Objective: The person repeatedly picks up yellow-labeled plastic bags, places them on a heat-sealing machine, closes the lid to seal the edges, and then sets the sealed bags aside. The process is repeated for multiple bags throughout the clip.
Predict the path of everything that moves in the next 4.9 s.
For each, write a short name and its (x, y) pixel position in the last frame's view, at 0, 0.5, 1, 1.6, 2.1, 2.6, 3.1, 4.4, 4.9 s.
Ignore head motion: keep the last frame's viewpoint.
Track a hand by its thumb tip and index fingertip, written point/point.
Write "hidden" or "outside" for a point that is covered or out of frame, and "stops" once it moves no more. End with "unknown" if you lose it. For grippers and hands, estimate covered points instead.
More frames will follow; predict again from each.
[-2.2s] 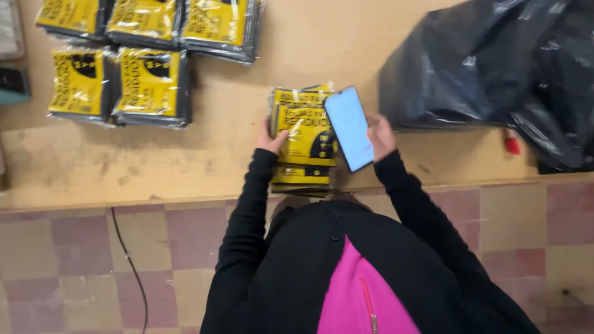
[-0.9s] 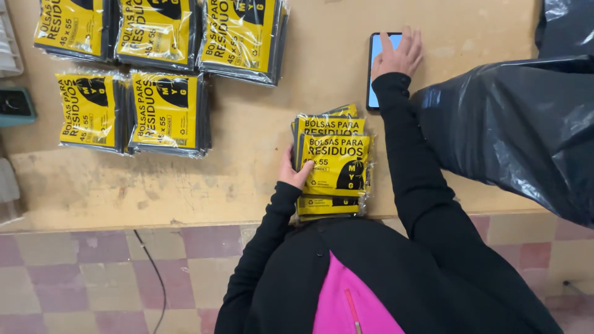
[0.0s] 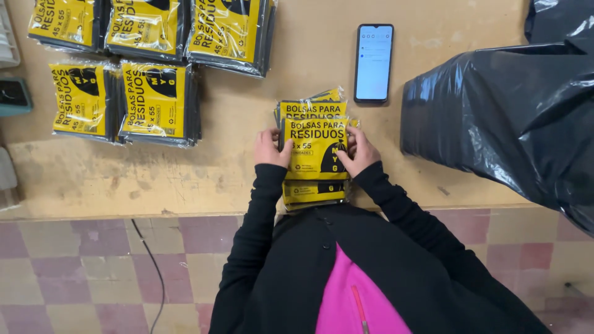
yellow-labeled trash bag pack: (316, 148) (316, 151) (323, 143) (299, 175) (288, 153) (285, 152) (291, 157) hidden hidden
yellow-labeled trash bag pack: hidden hidden (325, 135) (325, 135) (325, 135) (325, 135) (378, 118) (249, 163) (256, 170)
yellow-labeled trash bag pack: hidden hidden hidden hidden hidden hidden hidden (328, 136) (344, 139)
left hand: (290, 141)/(277, 131) (296, 141)/(284, 135) (305, 158)/(298, 151) (271, 176)/(268, 161) (259, 157)/(246, 153) (256, 159)/(241, 154) (351, 112)/(339, 107) (233, 155)/(213, 147) (320, 160)/(307, 152)
right hand: (338, 153)/(349, 129) (338, 152)/(345, 130) (342, 149)/(353, 128) (315, 167)/(318, 165) (270, 179)/(266, 159) (267, 181)/(260, 154) (386, 140)/(393, 119) (270, 157)/(277, 154) (350, 171)/(352, 147)

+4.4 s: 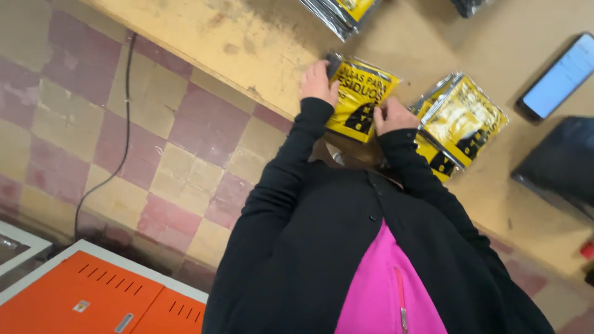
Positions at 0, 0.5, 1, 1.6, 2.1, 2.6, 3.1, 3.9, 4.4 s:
yellow-labeled trash bag pack: (360, 99) (360, 112) (360, 112) hidden hidden hidden hidden hidden hidden
yellow-labeled trash bag pack: (462, 121) (473, 133) (455, 167) (370, 121) (368, 107) (368, 107) (368, 107) hidden hidden
yellow-labeled trash bag pack: hidden hidden hidden (443, 169) (435, 163) (432, 163) (448, 166) (363, 118) (363, 118)
yellow-labeled trash bag pack: hidden hidden hidden hidden hidden hidden (436, 143) (431, 177) (451, 183)
left hand: (337, 82)/(326, 60) (426, 140)/(414, 124) (431, 154)/(427, 136) (343, 101)/(337, 78) (401, 154)/(402, 134) (413, 168)/(412, 149) (420, 162)/(423, 148) (403, 136)/(404, 118) (437, 162)/(438, 145)
right hand: (377, 108)/(386, 108) (440, 166)/(464, 145) (451, 183)/(465, 175) (385, 130)/(392, 134) (449, 164)/(472, 162) (443, 172)/(458, 170) (450, 167)/(469, 154) (432, 161)/(447, 160) (453, 189)/(459, 189)

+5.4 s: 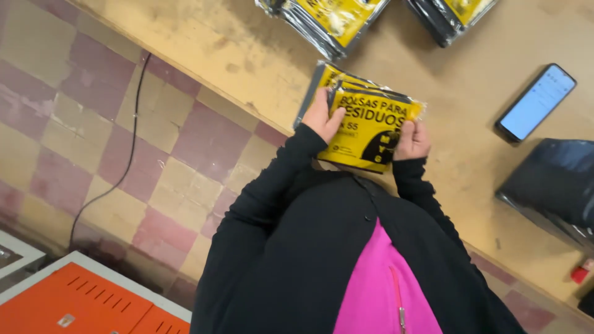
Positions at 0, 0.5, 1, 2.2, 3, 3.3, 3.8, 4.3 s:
yellow-labeled trash bag pack: (368, 130) (345, 122) (347, 130) (380, 174) (425, 83) (423, 83) (432, 76) hidden
left hand: (346, 112)/(337, 92) (333, 113)/(314, 79) (332, 124)/(319, 91) (364, 164)/(362, 144) (427, 93)/(448, 71) (424, 101)/(444, 76) (391, 117)/(407, 94) (272, 103)/(277, 102)
right hand: (414, 126)/(408, 125) (367, 125)/(386, 124) (349, 134)/(378, 129) (369, 184)/(370, 178) (408, 92)/(410, 88) (406, 95)/(409, 87) (427, 100)/(440, 102) (379, 73)/(391, 64)

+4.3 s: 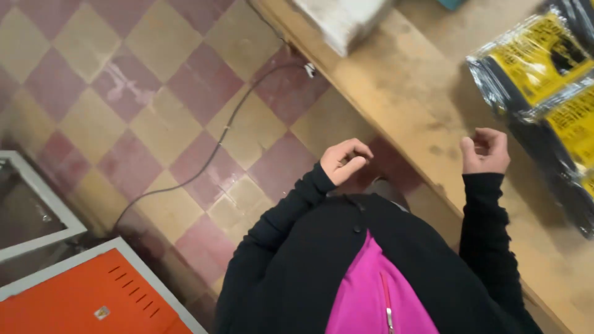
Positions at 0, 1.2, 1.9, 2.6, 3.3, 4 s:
left hand: (362, 163)/(365, 161) outside outside outside outside outside
right hand: (464, 142)/(477, 136) (331, 12)/(335, 15) outside outside outside outside

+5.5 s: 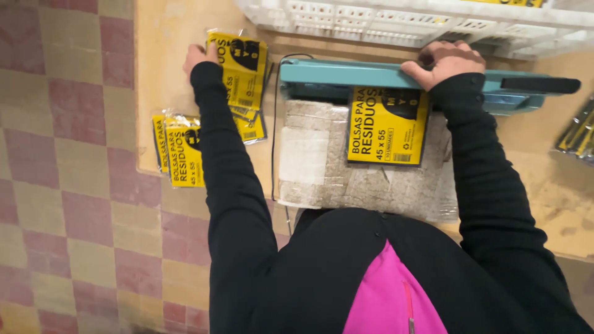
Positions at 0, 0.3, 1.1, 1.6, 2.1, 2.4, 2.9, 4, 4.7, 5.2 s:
teal heat sealer: (418, 80) (418, 79) (466, 87) stops
yellow-labeled trash bag pack: (387, 125) (387, 125) (390, 109) (438, 122) (472, 183) (496, 205) (517, 194) (544, 196) stops
yellow-labeled trash bag pack: (238, 71) (232, 72) (246, 175) (376, 200) (416, 201) (416, 201) (418, 198) (400, 186) (405, 181) (403, 166)
left hand: (215, 44)/(201, 47) (205, 45)/(199, 47) (201, 175)/(204, 173) (324, 200)/(329, 200) (447, 178)/(454, 152) (495, 197)/(497, 194) (428, 160)/(422, 155) (375, 145)/(369, 143) (366, 142)/(361, 141) (361, 129)/(354, 126)
right hand: (403, 66)/(425, 59) (400, 66)/(422, 58) (430, 98)/(443, 90) (481, 119)/(496, 101) (533, 187)/(538, 176) (536, 194)/(545, 186) (577, 194)/(584, 190) (424, 163)/(429, 151) (459, 148)/(460, 136) (445, 125)/(451, 123)

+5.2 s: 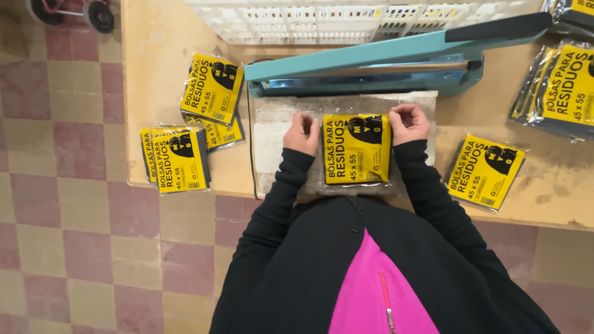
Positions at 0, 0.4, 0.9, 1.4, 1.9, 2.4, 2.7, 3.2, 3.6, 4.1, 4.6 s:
teal heat sealer: (376, 59) (376, 59) (376, 59) (376, 59) (374, 58) (368, 65) (368, 66) (367, 69) (371, 67) (377, 61) (376, 64)
yellow-labeled trash bag pack: (356, 148) (352, 124) (349, 108) stops
yellow-labeled trash bag pack: (213, 89) (213, 89) (213, 89) (213, 89) (213, 89) (213, 89) (215, 82) (223, 97) (214, 84) (211, 134) (274, 176)
left hand: (316, 119)/(310, 118) (318, 98)/(306, 97) (314, 86)/(305, 86) (313, 82)/(304, 90) (309, 82)/(303, 90) (296, 84)/(290, 94) (199, 72)/(186, 73) (205, 69)/(197, 75) (186, 66)/(181, 64) (164, 137)/(169, 143) (211, 180)/(214, 177)
right hand: (392, 111)/(396, 109) (385, 86)/(390, 84) (383, 68)/(390, 64) (382, 69)/(383, 70) (351, 38)/(366, 32) (354, 56)/(368, 51) (353, 60)/(366, 53) (353, 61)/(366, 52) (354, 58)/(368, 50) (377, 35)/(377, 33) (368, 100)/(385, 87)

